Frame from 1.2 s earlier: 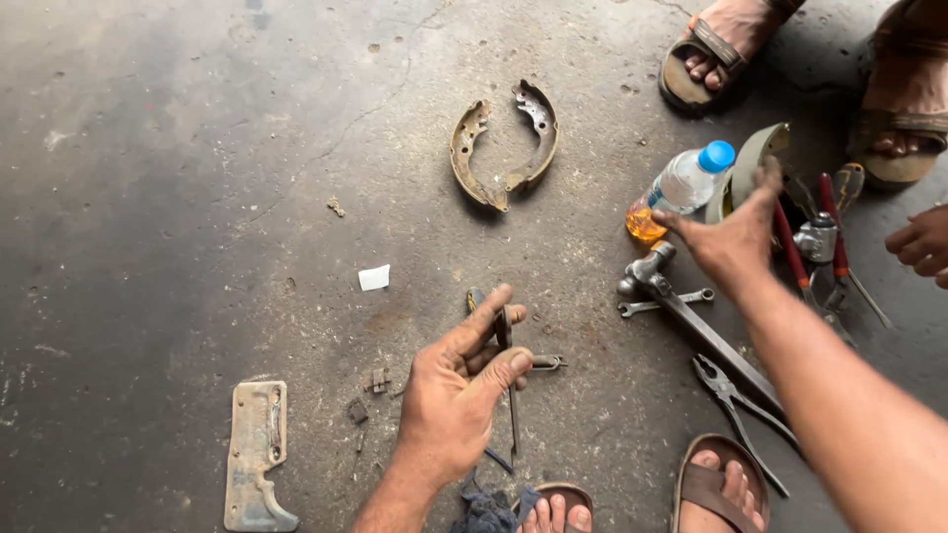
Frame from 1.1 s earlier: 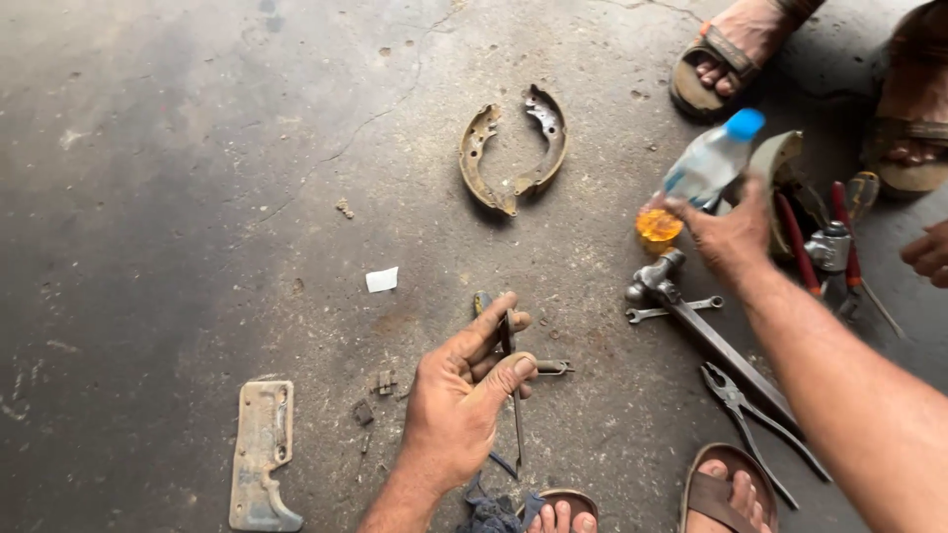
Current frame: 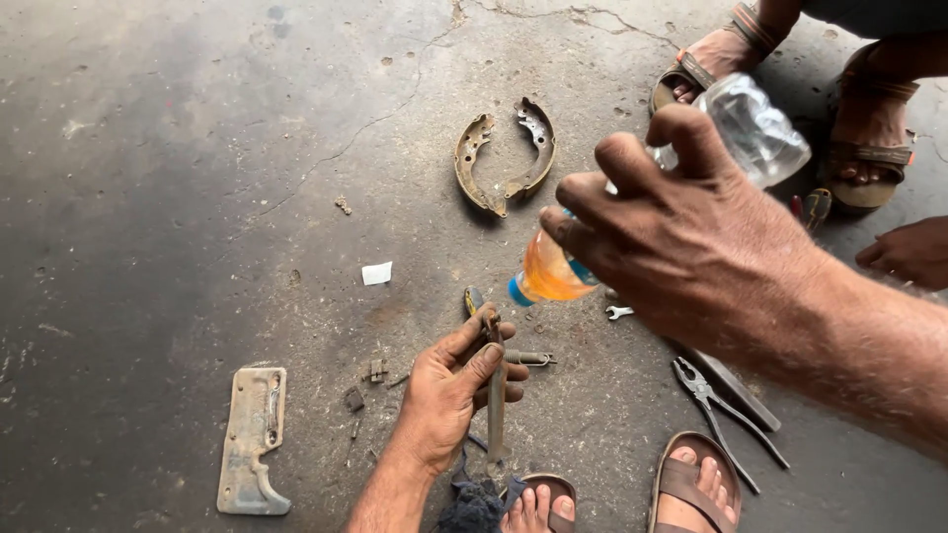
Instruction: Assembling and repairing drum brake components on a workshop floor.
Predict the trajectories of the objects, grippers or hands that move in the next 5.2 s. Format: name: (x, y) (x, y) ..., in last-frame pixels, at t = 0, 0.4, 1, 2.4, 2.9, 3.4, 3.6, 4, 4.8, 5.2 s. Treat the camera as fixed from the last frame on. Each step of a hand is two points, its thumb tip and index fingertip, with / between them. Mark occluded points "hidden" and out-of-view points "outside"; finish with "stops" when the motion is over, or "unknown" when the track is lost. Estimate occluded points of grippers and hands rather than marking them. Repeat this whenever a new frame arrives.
plastic bottle with blue cap and orange liquid: (659, 192) (668, 188) (684, 200) (695, 162) stops
flat rusty metal brake lever: (495, 388) (494, 390) (495, 389) (481, 321) (474, 344) (541, 385) (554, 375) (579, 357) (627, 322) (615, 350)
dark blue rag: (474, 503) (474, 503) (474, 503) hidden (556, 376) (617, 294) (590, 368) (658, 289) outside (774, 325)
left hand: (495, 348)/(495, 309) (496, 349)/(505, 316) (498, 350)/(504, 311) (478, 321)/(466, 243) (489, 346)/(466, 262) (532, 401)/(543, 330) (557, 399)/(566, 352) (583, 382)/(581, 303) (619, 354)/(603, 284) (620, 384)/(608, 327)
right hand: (628, 261)/(561, 208) (637, 248)/(586, 199) (650, 255)/(600, 206) (556, 329)/(607, 312) (548, 365)/(532, 337) (633, 229)/(621, 221) (605, 279)/(586, 264) (660, 209)/(629, 207) (857, 228)/(802, 240) (725, 344)/(694, 317)

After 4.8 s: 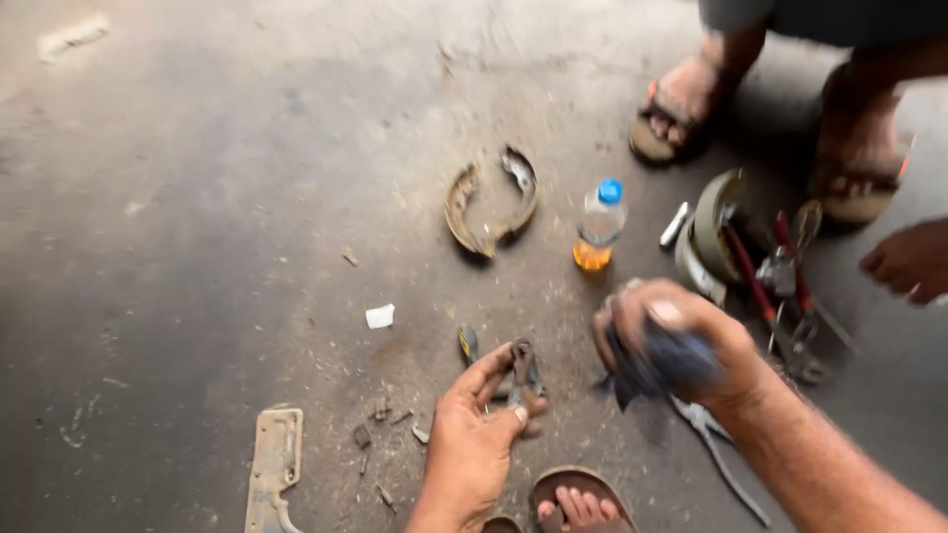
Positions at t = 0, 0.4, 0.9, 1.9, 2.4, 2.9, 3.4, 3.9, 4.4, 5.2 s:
flat rusty metal brake lever: (523, 379) (526, 406) (534, 392) (549, 364) stops
dark blue rag: (659, 363) (606, 397) (604, 399) (664, 431) (525, 387) (697, 421) (662, 457) (657, 462) (733, 503) (706, 470)
new brake shoe with pale green lining: (711, 222) (711, 222) (711, 222) (711, 222) (711, 222) (711, 222) (711, 222) (711, 222) (711, 222) (682, 231)
left hand: (521, 407)/(511, 345) (545, 430)/(533, 378) (609, 464)/(573, 382) (591, 392)/(589, 388) (536, 361)/(526, 337) (642, 445)/(714, 475) (623, 414)/(648, 390) (586, 418)/(639, 413) (622, 490)/(633, 495) (578, 451)/(587, 457)
right hand: (660, 299)/(632, 307) (614, 390)/(598, 365) (591, 395)/(587, 383) (651, 404)/(638, 408) (664, 443)/(651, 453) (696, 380)/(670, 388) (649, 397)/(647, 368) (616, 465)/(600, 440) (692, 474)/(721, 464) (700, 264)/(708, 262)

